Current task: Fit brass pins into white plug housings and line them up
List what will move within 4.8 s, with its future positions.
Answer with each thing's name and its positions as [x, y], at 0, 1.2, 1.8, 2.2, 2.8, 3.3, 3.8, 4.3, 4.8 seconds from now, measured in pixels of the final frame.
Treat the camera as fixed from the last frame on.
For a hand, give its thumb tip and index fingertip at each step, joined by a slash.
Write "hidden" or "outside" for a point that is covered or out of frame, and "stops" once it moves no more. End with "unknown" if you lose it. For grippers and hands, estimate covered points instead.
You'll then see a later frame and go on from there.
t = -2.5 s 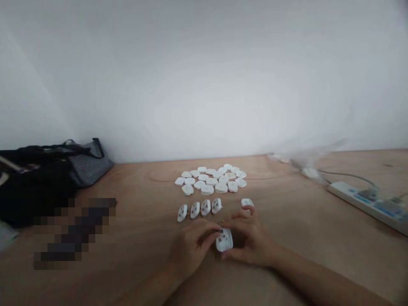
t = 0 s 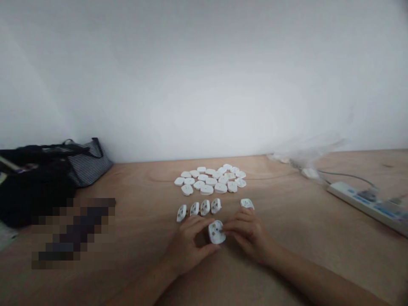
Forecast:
white plug housing: [217, 232] [231, 213] [226, 205] stops
white plug housing: [247, 204] [247, 204] [247, 204] [245, 212] [235, 227] [224, 231] [223, 234] stops
brass pin: hidden hidden hidden hidden hidden [214, 228] [218, 235] [220, 237] hidden
left hand: [218, 246]/[218, 222] [221, 247]/[221, 230] [220, 247]/[226, 231] [217, 243]/[224, 232] [212, 233]/[215, 238] [211, 230]/[217, 226] [217, 237]/[220, 234] [219, 239]/[222, 235] [219, 244]/[225, 234]
right hand: [229, 230]/[222, 232] [230, 222]/[230, 209] [232, 213]/[233, 194] [245, 220]/[241, 209] [235, 241]/[232, 224] [223, 248]/[222, 226] [220, 252]/[219, 228] [221, 253]/[221, 231] [224, 251]/[223, 230]

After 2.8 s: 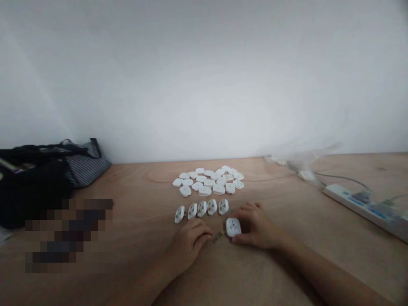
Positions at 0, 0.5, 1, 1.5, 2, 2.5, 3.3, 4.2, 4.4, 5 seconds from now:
white plug housing: [233, 227] [223, 231] [222, 235] [224, 236] [225, 236] [231, 225] [228, 231] [227, 232] [227, 232] [224, 241]
brass pin: hidden [213, 228] [217, 236] [219, 237] hidden hidden hidden hidden hidden hidden
left hand: [211, 234]/[214, 239] [210, 231]/[216, 227] [216, 237]/[219, 235] [218, 239]/[220, 236] [218, 245]/[223, 234] [220, 242]/[225, 237] [210, 232]/[213, 237] [212, 233]/[217, 234] [209, 230]/[213, 235] [216, 235]/[221, 233]
right hand: [233, 242]/[231, 224] [221, 249]/[221, 227] [219, 253]/[218, 229] [220, 253]/[220, 231] [223, 251]/[222, 230] [230, 238]/[228, 219] [228, 245]/[226, 224] [227, 247]/[224, 226] [227, 247]/[224, 226] [221, 261]/[218, 233]

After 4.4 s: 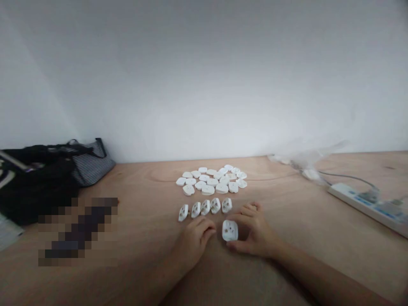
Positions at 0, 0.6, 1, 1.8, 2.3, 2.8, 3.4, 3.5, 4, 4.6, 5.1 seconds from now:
white plug housing: [230, 230] [227, 240] [226, 242] [223, 241] [217, 234] [219, 236] [220, 236] [221, 236] [225, 235] [237, 204] [238, 203]
brass pin: [215, 230] [224, 231] [224, 236] hidden hidden hidden hidden hidden hidden hidden hidden
left hand: [212, 228]/[216, 233] [220, 233]/[224, 231] [221, 234]/[225, 231] [227, 259]/[227, 230] [217, 245]/[219, 223] [221, 247]/[222, 227] [224, 248]/[224, 227] [225, 248]/[224, 227] [224, 253]/[219, 222] [223, 260]/[229, 234] [218, 259]/[226, 233]
right hand: [230, 246]/[227, 225] [224, 259]/[221, 231] [224, 261]/[219, 233] [225, 268]/[223, 214] [228, 238]/[226, 240] [229, 230]/[225, 232] [225, 237]/[221, 234] [225, 242]/[223, 214] [226, 254]/[224, 228] [236, 210]/[234, 197] [237, 232]/[231, 216]

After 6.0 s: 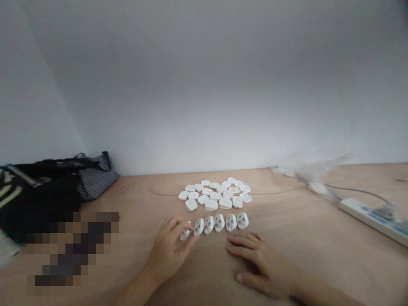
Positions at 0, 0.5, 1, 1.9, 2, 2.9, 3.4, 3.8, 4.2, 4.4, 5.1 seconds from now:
white plug housing: [186, 231] [182, 233] [214, 252] [228, 249] [229, 249] [183, 230] [185, 230] stops
white plug housing: [199, 227] [199, 227] [199, 227] [199, 227] [199, 227] [199, 227] [200, 225] [222, 245] [239, 250] [240, 249] [212, 226]
left hand: [193, 236]/[194, 233] [183, 240]/[186, 226] [213, 263]/[218, 243] [228, 261]/[229, 244] [228, 262]/[230, 251] [184, 238]/[187, 221] [201, 236]/[208, 213] [224, 259]/[226, 235] [243, 268]/[236, 236] [243, 266]/[235, 234] [218, 235]/[210, 213]
right hand: [240, 284]/[225, 249] [241, 285]/[225, 249] [242, 286]/[227, 250] [246, 283]/[229, 252] [245, 283]/[229, 253] [248, 278]/[233, 244] [248, 278]/[232, 246] [248, 277]/[232, 243] [253, 273]/[239, 239] [252, 271]/[239, 235] [254, 263]/[244, 240]

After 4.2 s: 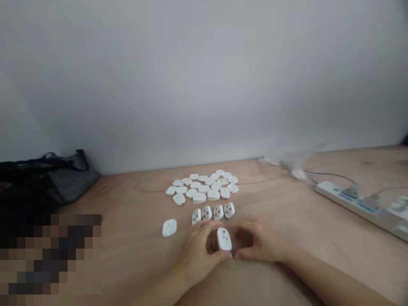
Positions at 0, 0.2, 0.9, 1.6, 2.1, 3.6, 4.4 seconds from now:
white plug housing: [224, 240] [224, 239] [197, 221] [182, 222] stops
white plug housing: [196, 217] [196, 217] [196, 217] [196, 217] [193, 213] [193, 248] [194, 247]
left hand: [228, 256]/[222, 227] [228, 254]/[221, 225] [204, 228]/[196, 207] [188, 231]/[189, 211] [198, 223]/[202, 204] [195, 260]/[192, 249] [193, 258]/[191, 248]
right hand: [237, 259]/[224, 230] [236, 258]/[223, 226] [238, 250]/[229, 230] [235, 262]/[222, 241] [235, 265]/[223, 245] [234, 262]/[224, 248] [235, 264]/[225, 250]

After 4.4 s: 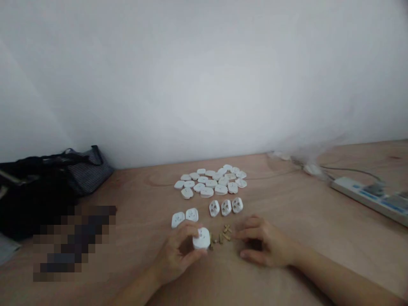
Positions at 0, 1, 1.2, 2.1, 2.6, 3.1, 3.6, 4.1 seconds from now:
white plug housing: [201, 239] [202, 240] [202, 240] [202, 240] [202, 240] [202, 240] [203, 242] [218, 247]
left hand: [201, 249]/[199, 240] [202, 249]/[200, 240] [202, 249]/[200, 240] [201, 248]/[200, 239] [202, 250]/[200, 242] [202, 252]/[198, 246] [203, 254]/[201, 246] [222, 269]/[216, 216]
right hand: [243, 257]/[233, 243] [244, 257]/[234, 244] [243, 257]/[234, 243] [243, 258]/[235, 244] [244, 258]/[234, 243] [244, 258]/[234, 244] [244, 258]/[234, 243] [222, 274]/[223, 240]

